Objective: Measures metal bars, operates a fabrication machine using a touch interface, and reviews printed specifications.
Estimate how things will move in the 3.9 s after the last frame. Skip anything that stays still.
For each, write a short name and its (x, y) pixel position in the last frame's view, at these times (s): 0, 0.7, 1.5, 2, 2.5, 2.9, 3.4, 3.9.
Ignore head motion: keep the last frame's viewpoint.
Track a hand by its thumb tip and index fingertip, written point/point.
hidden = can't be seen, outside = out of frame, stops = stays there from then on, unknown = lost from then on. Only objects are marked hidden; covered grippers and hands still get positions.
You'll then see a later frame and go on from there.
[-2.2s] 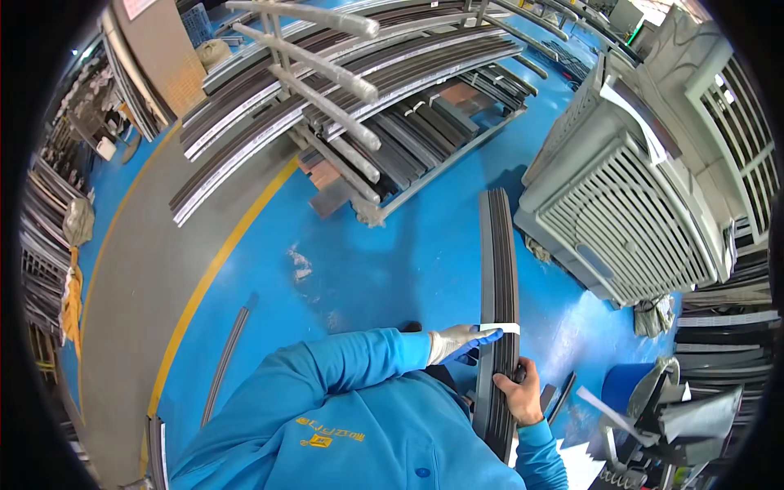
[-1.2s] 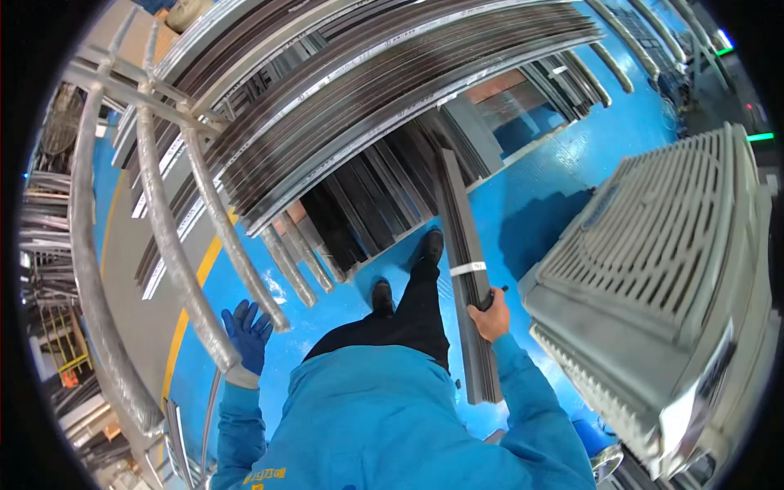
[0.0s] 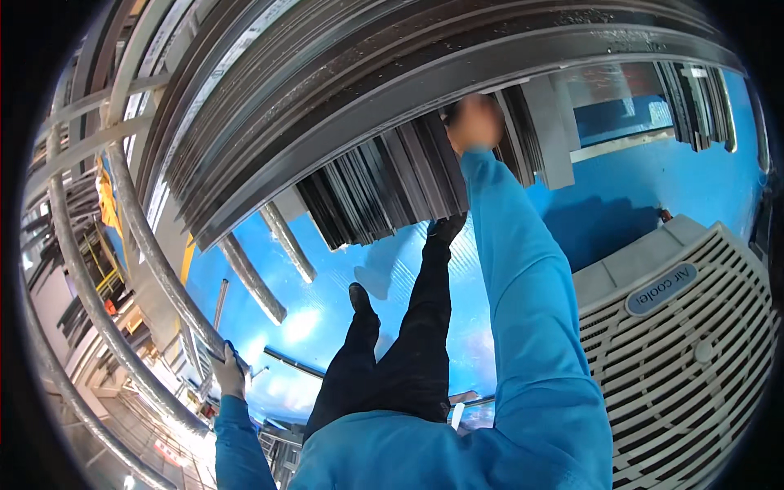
taped bundle of dark metal bars: (472, 113) (476, 148) hidden hidden hidden hidden hidden hidden
black marker pen: hidden (499, 212) (423, 301) (294, 346) (246, 360) (253, 372) (266, 377) (264, 402)
left hand: (228, 348)/(214, 345) (235, 340)/(221, 333) (309, 363)/(310, 354) (315, 392)/(323, 385) (324, 424)/(325, 419) (283, 440)/(282, 435) (278, 443)/(278, 438) (297, 446)/(300, 441)
right hand: (454, 120)/(469, 91) (472, 222)/(494, 200) (414, 307)/(419, 293) (344, 293)/(340, 282) (251, 366)/(247, 357) (257, 378)/(254, 369) (268, 381)/(268, 375) (267, 405)/(268, 402)

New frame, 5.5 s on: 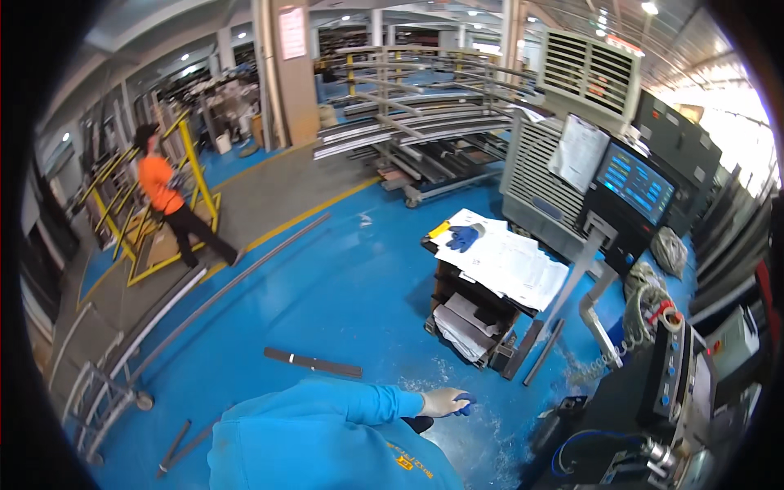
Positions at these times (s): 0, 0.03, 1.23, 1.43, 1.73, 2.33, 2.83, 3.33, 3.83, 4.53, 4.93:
left hand: (467, 404)/(471, 403) (469, 403)/(473, 403) (408, 381)/(401, 386) (422, 376)/(414, 381) (421, 377)/(412, 381) (395, 389)/(387, 395) (388, 393)/(380, 398) (394, 386)/(385, 392) (393, 390)/(387, 390) (389, 394)/(379, 397) (380, 399)/(372, 404)
right hand: (462, 474)/(464, 471) (464, 473)/(466, 470) (497, 467)/(500, 465) (497, 472)/(500, 470) (489, 475)/(492, 472) (480, 478)/(483, 475) outside outside outside (457, 482)/(460, 480) (461, 466)/(463, 464)

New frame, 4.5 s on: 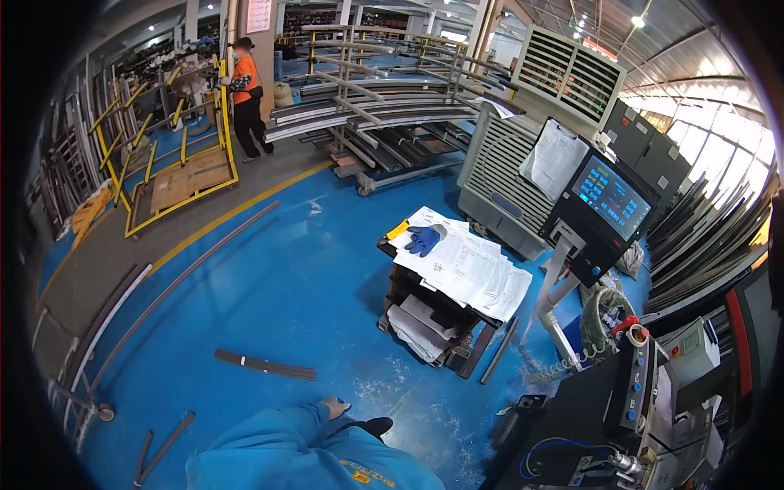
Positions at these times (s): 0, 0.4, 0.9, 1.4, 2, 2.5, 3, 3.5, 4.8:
black marker pen: hidden hidden hidden outside outside (520, 485) (515, 448) (498, 364) (488, 304)
left hand: (350, 407)/(340, 409) (341, 413)/(333, 417) (325, 422)/(317, 426) (359, 409)/(353, 411) (450, 427)/(443, 429) (470, 426)/(463, 427) (429, 396)/(426, 399) (443, 347)/(443, 348) (359, 346)/(358, 353)
right hand: (428, 487)/(431, 484) (431, 473)/(432, 470) (431, 472)/(431, 472) outside outside (519, 487)/(523, 483) (518, 449)/(514, 443) (496, 365)/(496, 359) (478, 302)/(476, 301)

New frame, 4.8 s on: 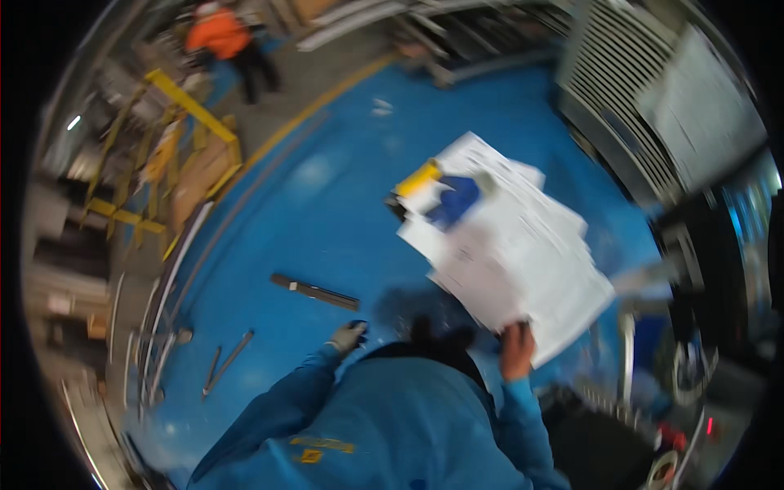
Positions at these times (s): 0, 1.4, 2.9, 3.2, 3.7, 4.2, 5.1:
black marker pen: (521, 331) (476, 304) (483, 319) (494, 324) (507, 330) (513, 335) (493, 290)
stapled packet of printed specification sheets: (492, 257) (505, 258) (512, 272) stops
left hand: (359, 324)/(362, 327) (464, 276)/(463, 270) (451, 264)/(451, 269) (450, 265)/(450, 270) (450, 268)/(451, 271) (450, 273)/(455, 268) (458, 283)/(468, 274)
right hand: (506, 326)/(507, 319) (465, 309)/(487, 283) (472, 317)/(489, 309) (482, 316)/(499, 313) (497, 320)/(502, 323) (517, 322)/(511, 319) (504, 284)/(490, 289)

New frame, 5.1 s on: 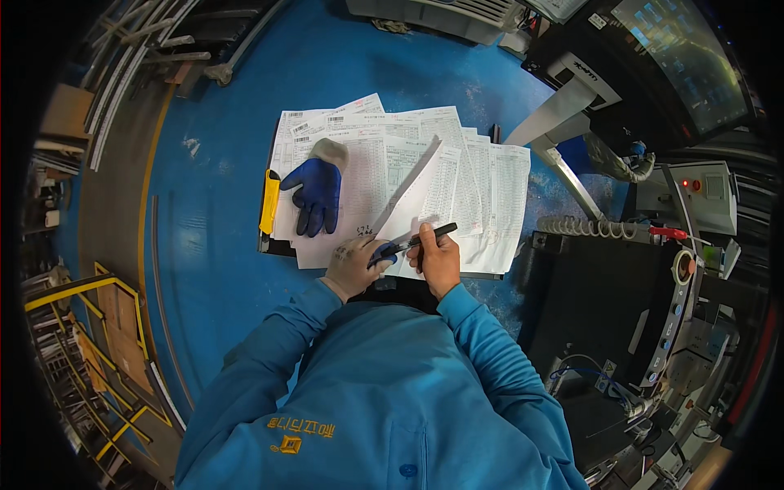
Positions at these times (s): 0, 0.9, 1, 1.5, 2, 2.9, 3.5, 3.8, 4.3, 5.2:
black marker pen: (419, 239) (479, 222) (479, 222) (478, 220) (483, 223) (480, 226) (478, 225) (447, 249) (419, 241) (470, 241)
right hand: (425, 228)/(416, 241) (470, 215)/(472, 211) (469, 215)/(472, 211) (469, 214)/(471, 212) (473, 216)/(475, 214) (470, 220)/(472, 221) (468, 222)/(471, 221) (438, 244)/(439, 243) (410, 245)/(410, 244) (468, 212)/(465, 212)

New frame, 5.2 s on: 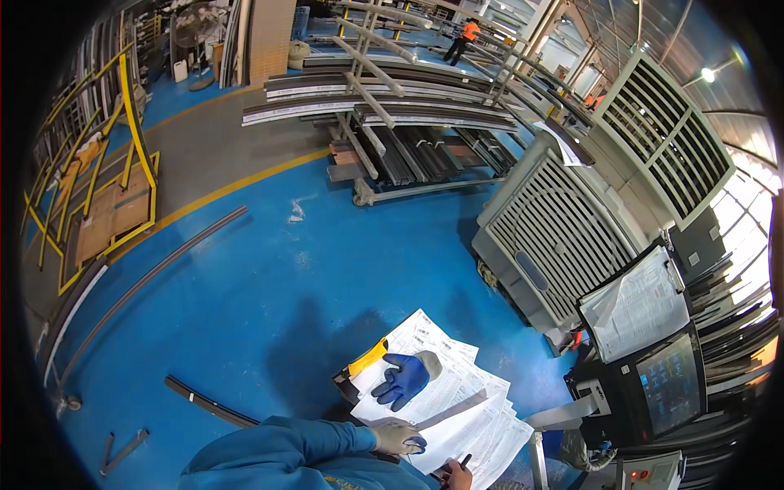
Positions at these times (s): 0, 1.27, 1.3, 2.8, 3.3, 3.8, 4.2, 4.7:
black marker pen: (461, 467) (467, 466) (465, 466) (453, 455) (424, 450) (438, 452) (425, 443) (423, 443)
left hand: (417, 449)/(420, 441) (416, 447)/(420, 440) (416, 447)/(420, 440) (418, 445)/(415, 442) (416, 435)/(410, 435) (412, 430)/(405, 431) stops
right hand: (472, 449)/(469, 448) (465, 448)/(463, 450) (463, 449)/(460, 451) (443, 453)/(442, 455) (420, 452)/(431, 440) (425, 453)/(431, 449) (421, 454)/(440, 443) (429, 454)/(450, 441)

